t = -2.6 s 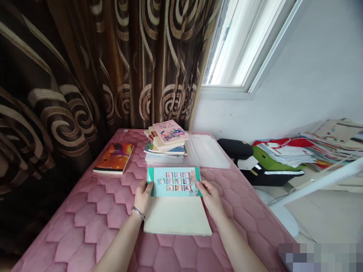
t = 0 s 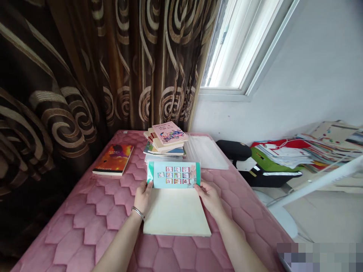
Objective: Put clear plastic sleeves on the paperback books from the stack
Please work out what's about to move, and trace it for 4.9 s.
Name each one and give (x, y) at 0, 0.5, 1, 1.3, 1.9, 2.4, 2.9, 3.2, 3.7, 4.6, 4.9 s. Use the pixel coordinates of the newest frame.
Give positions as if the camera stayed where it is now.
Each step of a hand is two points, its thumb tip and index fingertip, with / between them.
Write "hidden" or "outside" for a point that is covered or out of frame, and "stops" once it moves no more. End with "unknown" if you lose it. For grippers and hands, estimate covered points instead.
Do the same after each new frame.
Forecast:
green paperback book: (176, 197) (176, 197) (176, 197) (176, 198) (176, 196) (175, 197) (176, 198) (176, 199) (170, 220) stops
clear plastic book sleeve: (174, 175) (174, 173) (175, 172) (175, 173) (174, 172) (173, 171) (174, 171) (174, 171) (167, 188) stops
left hand: (153, 181)/(154, 185) (153, 182)/(153, 186) (154, 182)/(153, 186) (154, 183)/(153, 185) (154, 182)/(153, 184) (151, 181)/(149, 182) (189, 252)/(188, 226) (177, 241)/(183, 228) (177, 271)/(180, 263) (176, 215)/(170, 194) (176, 215)/(170, 194)
right hand: (194, 185)/(192, 186) (195, 184)/(192, 185) (194, 184)/(195, 190) (194, 184)/(193, 187) (194, 183)/(193, 188) (193, 182)/(191, 183) (194, 182)/(191, 183) (194, 182)/(191, 184) (187, 196)/(189, 197) (188, 196)/(191, 192) (189, 195)/(190, 188)

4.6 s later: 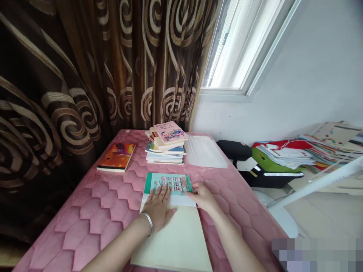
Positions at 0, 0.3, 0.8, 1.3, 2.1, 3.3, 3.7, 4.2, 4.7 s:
left hand: (175, 209)/(171, 190) (175, 208)/(170, 190) (170, 188)/(167, 177) (170, 193)/(170, 178) (157, 183)/(150, 174) (164, 184)/(159, 173) (160, 184)/(158, 173) (172, 190)/(171, 177) (161, 184)/(152, 173)
right hand: (187, 192)/(191, 189) (188, 191)/(189, 185) (174, 198)/(173, 187) (161, 185)/(162, 174) (176, 185)/(181, 176) (178, 184)/(182, 176) (178, 185)/(183, 177) (166, 185)/(168, 176) (179, 185)/(185, 177)

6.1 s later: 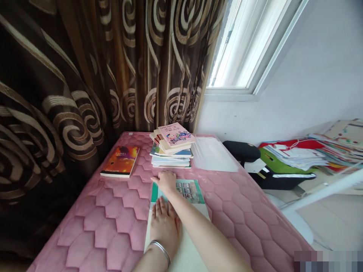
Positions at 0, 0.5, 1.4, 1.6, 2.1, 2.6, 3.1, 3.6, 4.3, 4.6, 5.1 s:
left hand: (175, 216)/(169, 202) (175, 215)/(168, 201) (175, 216)/(169, 200) (174, 216)/(169, 200) (208, 217)/(197, 200) (209, 218)/(197, 202) (209, 218)/(198, 202) (209, 219)/(199, 202) (208, 217)/(198, 202) (208, 218)/(199, 202) (173, 196)/(169, 183)
right hand: (152, 175)/(159, 178) (150, 195)/(158, 189) (188, 195)/(186, 187) (199, 200)/(194, 190) (199, 198)/(198, 183) (194, 178)/(199, 181) (197, 196)/(198, 180) (194, 183)/(198, 179) (200, 202)/(197, 181) (196, 181)/(197, 179) (189, 190)/(188, 181)

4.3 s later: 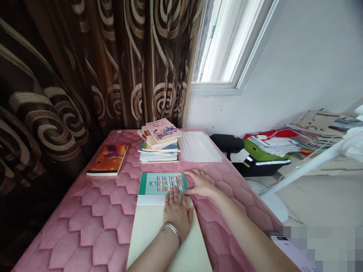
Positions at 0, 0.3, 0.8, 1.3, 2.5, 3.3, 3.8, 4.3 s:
green paperback book: (167, 218) (167, 217) (166, 216) (167, 215) (166, 215) (167, 216) (167, 215) (169, 196)
clear plastic book sleeve: (163, 186) (164, 186) (163, 187) (165, 186) (163, 186) (165, 187) (166, 187) (188, 189)
left hand: (192, 206)/(184, 193) (192, 207)/(184, 193) (160, 190)/(156, 178) (162, 188)/(160, 175) (157, 203)/(156, 191) (190, 265)/(189, 254) (189, 265)/(192, 255) (139, 201)/(144, 207)
right hand: (186, 193)/(183, 174) (182, 174)/(183, 172) (175, 183)/(175, 175) (157, 185)/(159, 175) (177, 179)/(177, 176) (168, 175)/(170, 174) (179, 174)/(182, 179) (204, 196)/(212, 199)

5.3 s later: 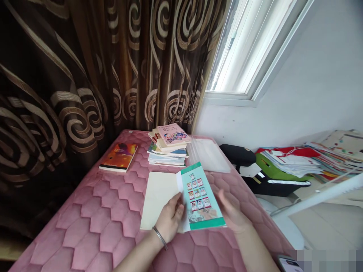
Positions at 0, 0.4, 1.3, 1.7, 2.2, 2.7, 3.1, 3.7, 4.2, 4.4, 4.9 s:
green paperback book: (180, 199) (165, 199) (162, 200) (163, 200) (165, 200) (171, 199) stops
clear plastic book sleeve: (200, 196) (166, 197) (162, 200) (163, 200) (165, 200) (171, 199) stops
left hand: (183, 205)/(183, 193) (154, 182)/(165, 185) (145, 193)/(145, 193) (146, 196)/(144, 192) (150, 189)/(149, 194) (159, 188)/(158, 191) (155, 189)/(156, 190) (152, 192)/(152, 187) (150, 194)/(150, 188) (150, 194)/(151, 189) (153, 193)/(154, 187)
right hand: (212, 192)/(195, 193) (168, 208)/(167, 189) (168, 211)/(170, 191) (173, 202)/(173, 192) (176, 199)/(175, 192) (184, 189)/(182, 184) (188, 188)/(187, 180) (187, 188)/(183, 180) (186, 189)/(182, 183) (187, 190)/(182, 184) (182, 192)/(179, 186)

